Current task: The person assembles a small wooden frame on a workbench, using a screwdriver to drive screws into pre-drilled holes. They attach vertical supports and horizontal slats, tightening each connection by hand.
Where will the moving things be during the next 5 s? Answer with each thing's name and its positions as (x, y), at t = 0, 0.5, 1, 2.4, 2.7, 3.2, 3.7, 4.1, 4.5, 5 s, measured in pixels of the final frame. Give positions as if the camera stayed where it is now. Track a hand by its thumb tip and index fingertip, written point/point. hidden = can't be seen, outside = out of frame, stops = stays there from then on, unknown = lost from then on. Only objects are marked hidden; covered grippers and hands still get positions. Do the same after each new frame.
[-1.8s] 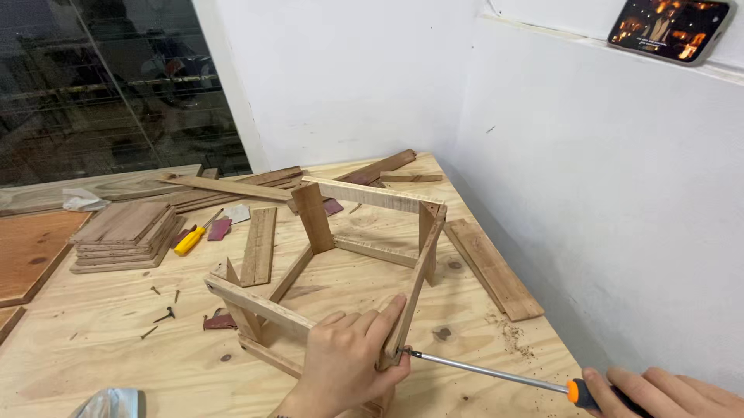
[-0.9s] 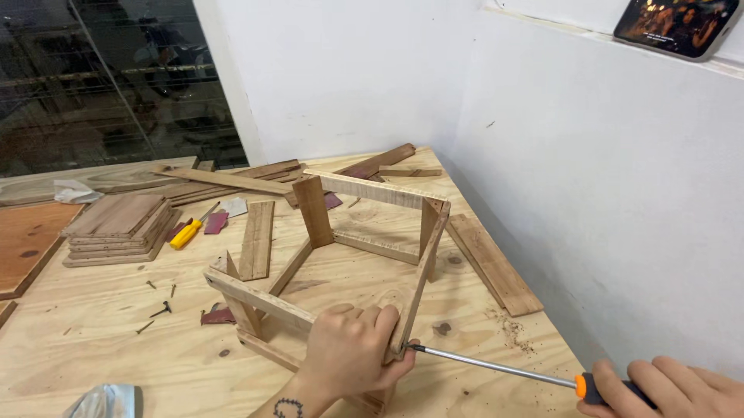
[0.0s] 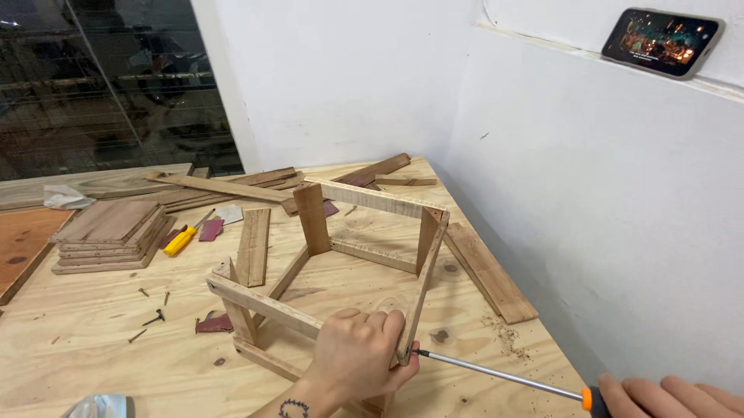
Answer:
wooden slat frame: (330, 286) (336, 285) (338, 282) (342, 277) stops
long screwdriver with navy and orange handle: (560, 392) (556, 397) (555, 374) (556, 401) (550, 390) (541, 407) (547, 410) (493, 411) (555, 386) outside
left hand: (416, 345)/(387, 337) (419, 348)/(389, 338) (414, 347)/(386, 333) (408, 367)/(383, 333) (393, 358)/(358, 336) (392, 365)/(363, 334) (381, 376)/(366, 327) (392, 375)/(366, 326) (386, 372)/(374, 323) (387, 354)/(372, 328)
right hand: (597, 411)/(611, 384) outside/(618, 410) (598, 393)/(605, 362) outside/(620, 417) (625, 395)/(598, 372) (570, 405)/outside outside/(614, 407) outside (584, 401)/(628, 386) (594, 417)/outside

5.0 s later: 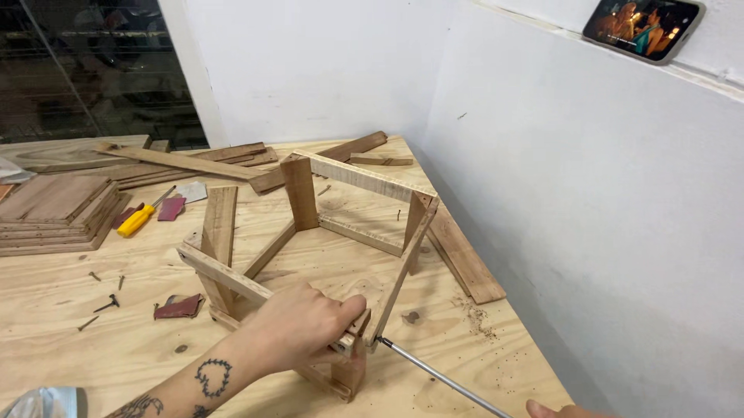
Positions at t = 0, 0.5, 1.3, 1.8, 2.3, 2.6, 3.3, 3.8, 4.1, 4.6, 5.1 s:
wooden slat frame: (312, 264) (311, 266) (313, 267) (312, 268) (312, 265) (312, 266) (269, 253) stops
long screwdriver with navy and orange handle: (477, 401) (520, 369) (514, 379) (514, 382) (507, 394) (519, 381) (435, 346) (458, 345) (447, 350) (443, 338) (455, 328)
left hand: (356, 343)/(341, 317) (360, 348)/(339, 315) (354, 360)/(342, 314) (348, 361)/(341, 315) (359, 361)/(342, 312) (359, 363)/(342, 310) (310, 338)/(285, 293) (316, 340)/(304, 298) (308, 338)/(292, 301) stops
right hand: (553, 397)/(583, 403) (553, 375)/(571, 348) (564, 405)/(557, 378) (543, 401)/(572, 395) outside/(560, 409) (577, 395)/(558, 358) (474, 361)/(472, 335) (473, 372)/(512, 351) (458, 371)/(496, 345) (462, 362)/(488, 352) (471, 349)/(500, 332)

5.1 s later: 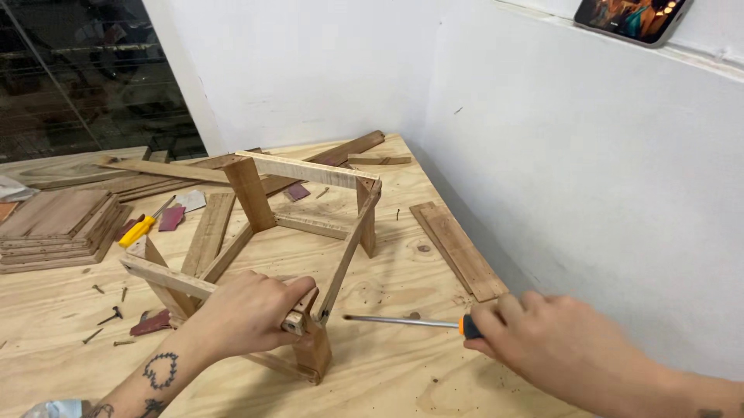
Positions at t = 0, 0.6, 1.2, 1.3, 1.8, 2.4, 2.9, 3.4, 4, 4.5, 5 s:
right hand: (467, 346)/(496, 327) (472, 356)/(519, 339) (464, 355)/(503, 336) (464, 354)/(505, 336) (468, 352)/(504, 330) (470, 350)/(506, 332) (466, 349)/(505, 335) (470, 347)/(498, 334) (464, 350)/(500, 356) (504, 362)/(484, 337) (480, 360)/(489, 333)

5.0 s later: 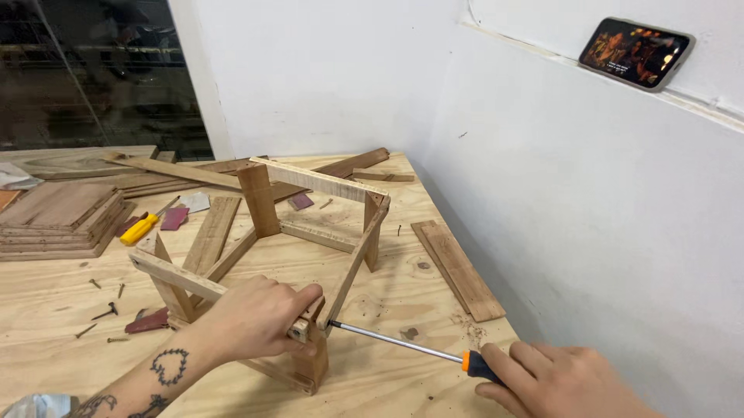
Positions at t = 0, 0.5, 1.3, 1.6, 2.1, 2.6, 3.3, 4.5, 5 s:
wooden slat frame: (265, 268) (266, 262) (262, 261) (263, 265) (261, 267) (265, 263) (262, 266) (371, 238) (399, 262)
long screwdriver with navy and orange handle: (450, 356) (443, 379) (454, 343) (447, 367) (450, 336) (452, 369) (451, 334) (498, 65) (459, 73)
left hand: (311, 352)/(298, 305) (315, 351)/(299, 305) (309, 353)/(299, 304) (311, 352)/(302, 302) (307, 349)/(296, 305) (316, 348)/(300, 302) (313, 349)/(299, 303) (379, 216)/(356, 194) (385, 285)/(352, 255)
right hand: (481, 379)/(492, 353) (477, 374)/(475, 403) (477, 364)/(498, 366) (465, 371)/(500, 394) (475, 345)/(484, 318) (460, 364)/(492, 410) (469, 352)/(501, 344) outside outside

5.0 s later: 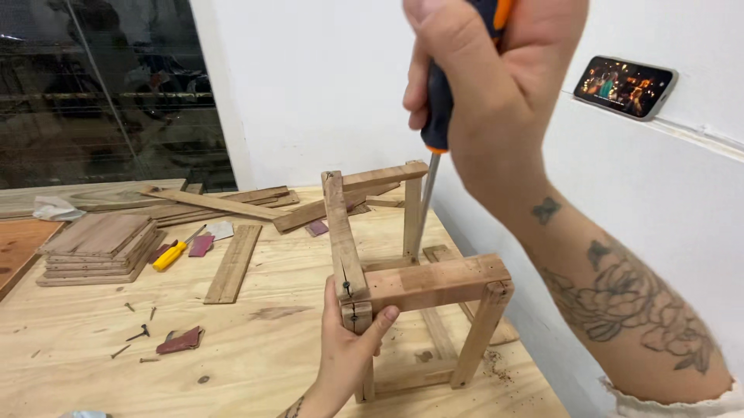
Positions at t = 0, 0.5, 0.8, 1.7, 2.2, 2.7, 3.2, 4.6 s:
wooden slat frame: (407, 284) (400, 289) (394, 288) (400, 286) (399, 288) (402, 290) (394, 280) (326, 300)
long screwdriver with navy and orange handle: (439, 134) (313, 160) (297, 167) (245, 162) (263, 164) (284, 149) (322, 132) (552, 395)
left hand: (395, 306)/(364, 279) (383, 313)/(337, 271) (377, 309)/(331, 256) (382, 317)/(345, 287) (386, 313)/(352, 282) (387, 307)/(353, 282) (386, 285)/(353, 263) (387, 362)/(414, 339)
right hand: outside/(430, 24) (248, 46)/outside (223, 69)/(232, 25) (149, 42)/(142, 43) (153, 49)/(149, 45) (189, 16)/(203, 25) outside/(279, 14) (616, 394)/(627, 385)

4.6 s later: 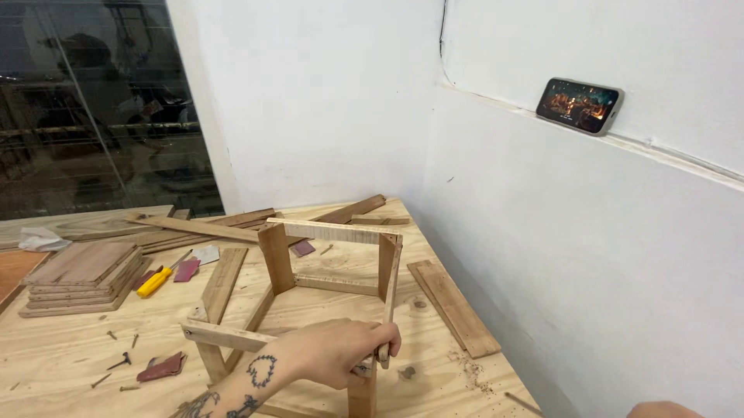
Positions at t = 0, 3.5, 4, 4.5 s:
long screwdriver with navy and orange handle: (525, 405) outside outside outside
left hand: (360, 379)/(387, 355) (353, 405)/(322, 372) (355, 407)/(327, 367) (344, 400)/(329, 361)
right hand: (584, 401)/(595, 392) outside unknown

